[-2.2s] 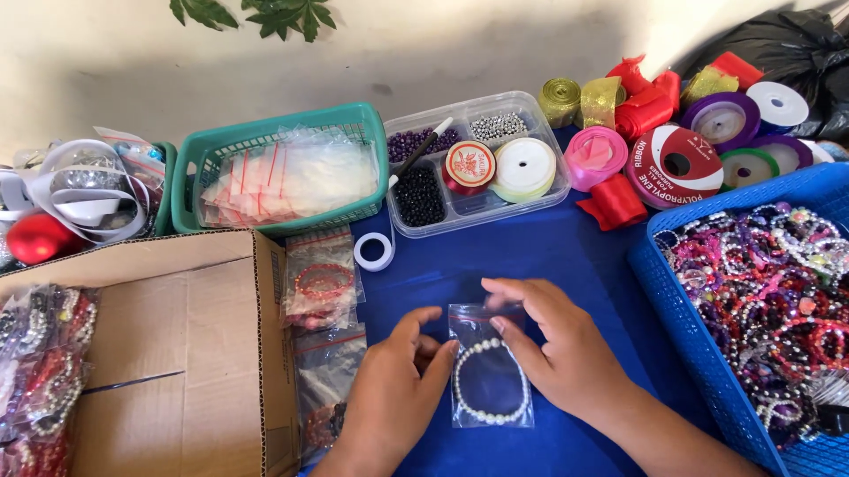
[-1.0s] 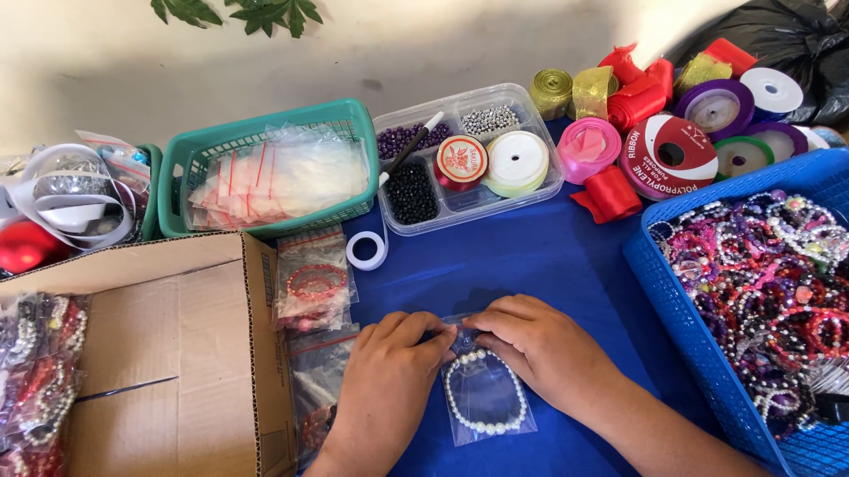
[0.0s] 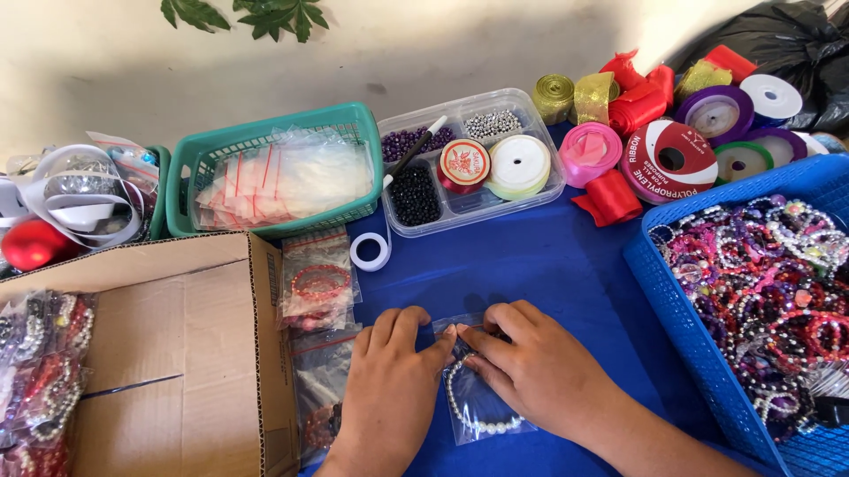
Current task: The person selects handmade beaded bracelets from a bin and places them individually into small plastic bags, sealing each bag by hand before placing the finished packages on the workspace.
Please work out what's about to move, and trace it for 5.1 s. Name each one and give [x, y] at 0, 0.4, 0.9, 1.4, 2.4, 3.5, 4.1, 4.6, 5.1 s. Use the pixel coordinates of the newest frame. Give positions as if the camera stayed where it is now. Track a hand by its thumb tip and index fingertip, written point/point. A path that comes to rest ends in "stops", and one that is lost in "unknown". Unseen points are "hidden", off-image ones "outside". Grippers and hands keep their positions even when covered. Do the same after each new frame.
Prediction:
bagged white pearl bracelet: [486, 383] [484, 379] [484, 379] [478, 368] [410, 366] [329, 395] [328, 388] [339, 387] [339, 387]
left hand: [442, 357]/[451, 334] [446, 360]/[447, 328] [450, 361]/[442, 330] [444, 355]/[433, 319] [387, 388]/[372, 304] [379, 399]/[340, 361] [359, 395]/[327, 354] [432, 384]/[404, 325] [469, 367]/[452, 316]
right hand: [468, 370]/[459, 337] [484, 358]/[478, 333] [504, 346]/[498, 323] [487, 364]/[506, 315] [466, 354]/[452, 344] [413, 457]/[391, 402] [418, 460]/[390, 399] [450, 432]/[434, 331] [488, 408]/[477, 303]

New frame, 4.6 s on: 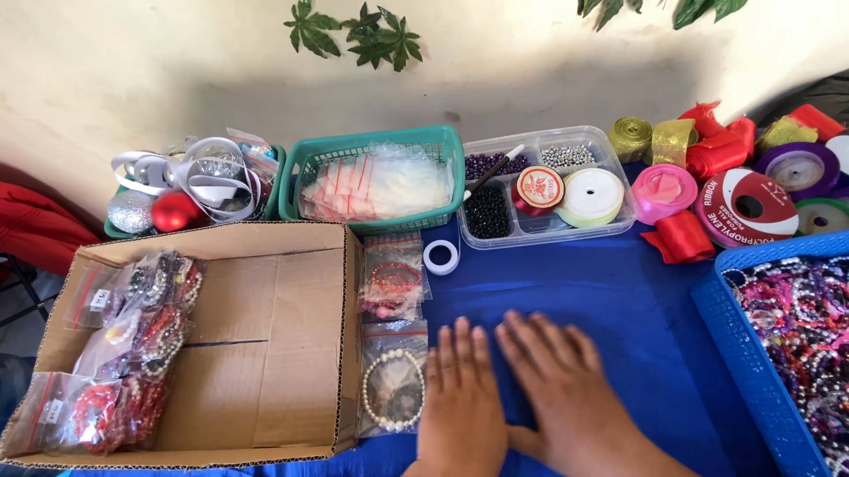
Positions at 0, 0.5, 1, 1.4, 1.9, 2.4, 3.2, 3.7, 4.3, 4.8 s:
red beaded coil bracelet: outside outside outside outside outside outside [562, 347] [558, 350] [559, 339] [555, 341]
left hand: [489, 386]/[469, 326] [528, 375]/[518, 323] [574, 402]/[585, 351] [603, 447]/[631, 412] outside outside [562, 343]/[561, 351] [557, 344]/[555, 344] [537, 350]/[549, 323] [529, 354]/[549, 324]
right hand: [504, 434]/[500, 333] [544, 418]/[545, 314] [589, 444]/[603, 355] outside/[751, 464] outside outside [579, 337]/[571, 333] [572, 344]/[568, 323] [599, 339]/[589, 328] [575, 374]/[580, 349]

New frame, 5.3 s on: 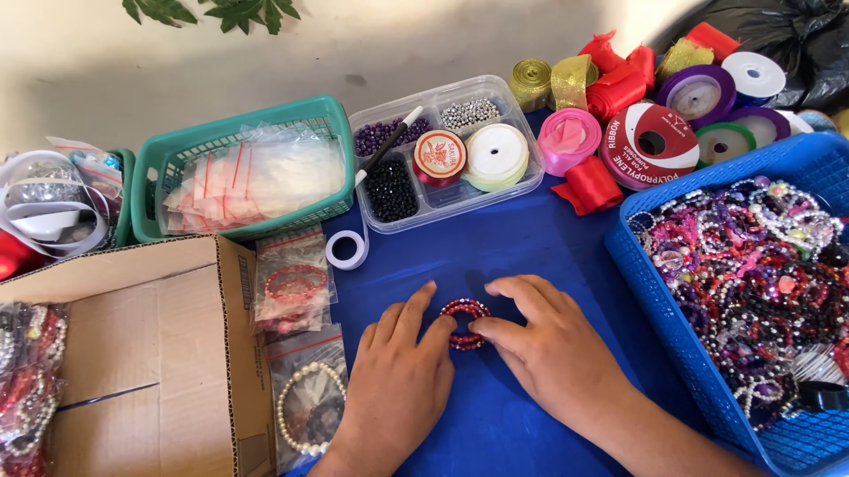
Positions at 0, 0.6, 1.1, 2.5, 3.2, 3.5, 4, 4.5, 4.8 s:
red beaded coil bracelet: [464, 325] [463, 330] [466, 338] [464, 347] [469, 350] [469, 350] [475, 329] hidden hidden
left hand: [442, 355]/[445, 320] [458, 329]/[448, 312] [460, 326]/[451, 324] [455, 329]/[450, 321] [448, 339]/[435, 328] [429, 328]/[427, 319] [420, 332]/[411, 316] [382, 330]/[377, 306] [371, 319]/[364, 292]
right hand: [496, 348]/[481, 328] [477, 341]/[482, 329] [480, 329]/[478, 299] [473, 339]/[474, 320] [465, 366]/[464, 317] [455, 393]/[442, 323] [452, 359]/[445, 330] [386, 304]/[384, 277] [250, 199]/[249, 185]

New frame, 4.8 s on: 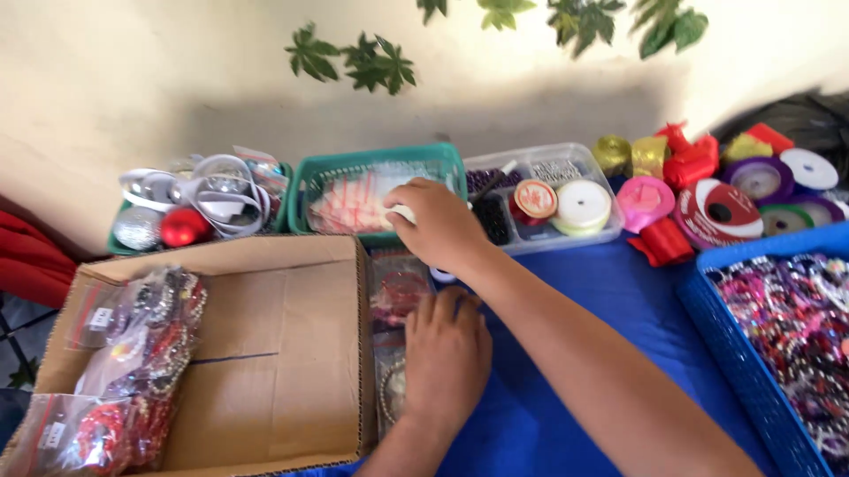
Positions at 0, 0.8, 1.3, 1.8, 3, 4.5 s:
small clear zip bag: hidden [394, 181] [532, 299] [540, 292] [520, 345] [517, 351]
left hand: [479, 325]/[474, 301] [489, 323]/[479, 302] [518, 332]/[509, 328] [518, 340]/[517, 328] [538, 388]/[521, 300] [543, 397]/[521, 317]
right hand: [390, 215]/[390, 204] [396, 186]/[393, 172] [532, 328]/[528, 312] [527, 347]/[532, 337] [538, 353]/[533, 340] [578, 392]/[578, 316]

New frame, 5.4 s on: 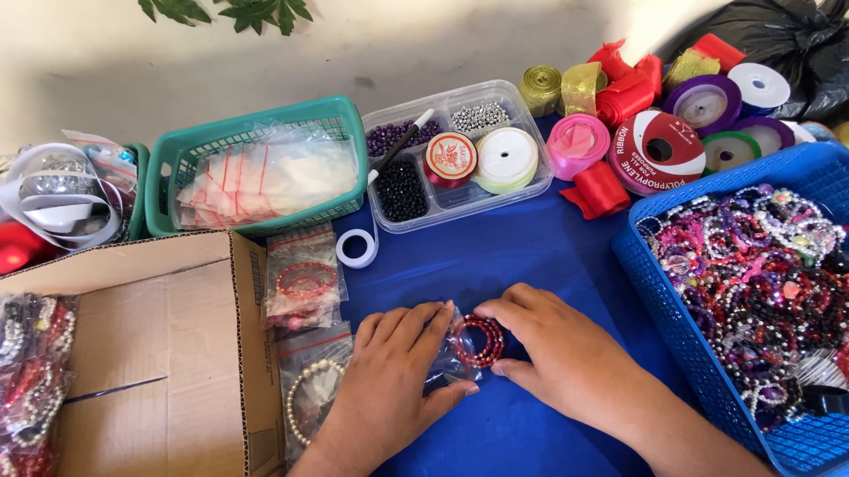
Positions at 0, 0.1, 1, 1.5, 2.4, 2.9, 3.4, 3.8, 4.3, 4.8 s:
red beaded coil bracelet: [476, 341] [470, 342] [444, 354] [436, 355] [442, 358] [438, 362] [446, 362] [449, 367] [457, 374] [455, 375]
small clear zip bag: [435, 350] [436, 350] [435, 352] [438, 344] [439, 342] [440, 338] [447, 336] [450, 340] [455, 347] [454, 347]
left hand: [470, 392]/[446, 306] [472, 394]/[448, 307] [470, 396]/[445, 306] [473, 386]/[430, 288] [423, 330]/[434, 321] [410, 330]/[392, 284] [420, 340]/[428, 319] [431, 343]/[429, 314] [433, 358]/[428, 312] [427, 358]/[424, 311]
right hand: [499, 374]/[480, 310] [493, 375]/[473, 313] [479, 336]/[460, 291] [458, 343]/[445, 293] [461, 312]/[452, 310] [456, 311]/[458, 264] [453, 337]/[446, 320] [448, 341]/[439, 307] [463, 352]/[445, 302] [464, 352]/[444, 300]

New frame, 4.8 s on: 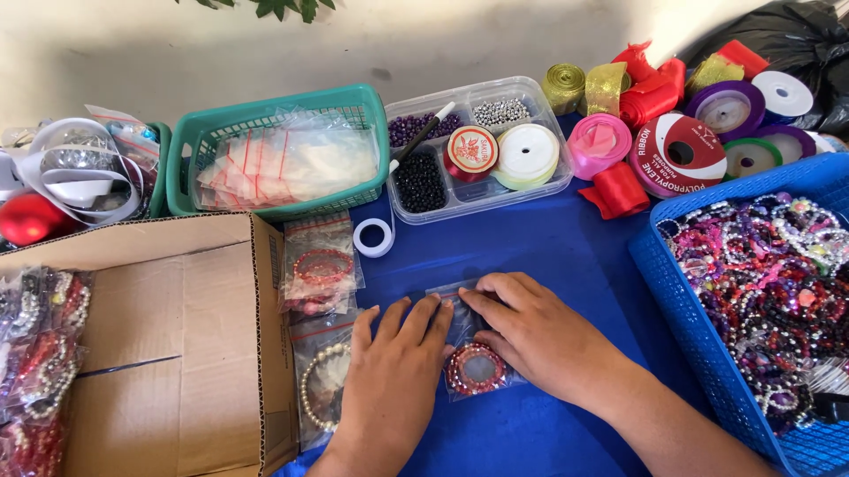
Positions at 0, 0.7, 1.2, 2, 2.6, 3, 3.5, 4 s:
red beaded coil bracelet: [475, 368] [475, 365] [474, 368] [476, 368] [468, 366] [452, 371] [343, 391] [334, 398]
small clear zip bag: [474, 341] [472, 337] [472, 341] [475, 339] [472, 339] [457, 344] [357, 359] [328, 372]
left hand: [446, 351]/[444, 304] [446, 346]/[442, 288] [447, 348]/[442, 290] [446, 350]/[435, 291] [440, 346]/[427, 285] [445, 348]/[396, 270] [334, 367]/[317, 306] [404, 377]/[360, 332]
right hand: [483, 346]/[465, 294] [487, 341]/[464, 289] [489, 340]/[456, 297] [530, 319]/[490, 289] [478, 317]/[485, 284] [473, 301]/[481, 297] [406, 415]/[388, 356] [413, 433]/[394, 344]

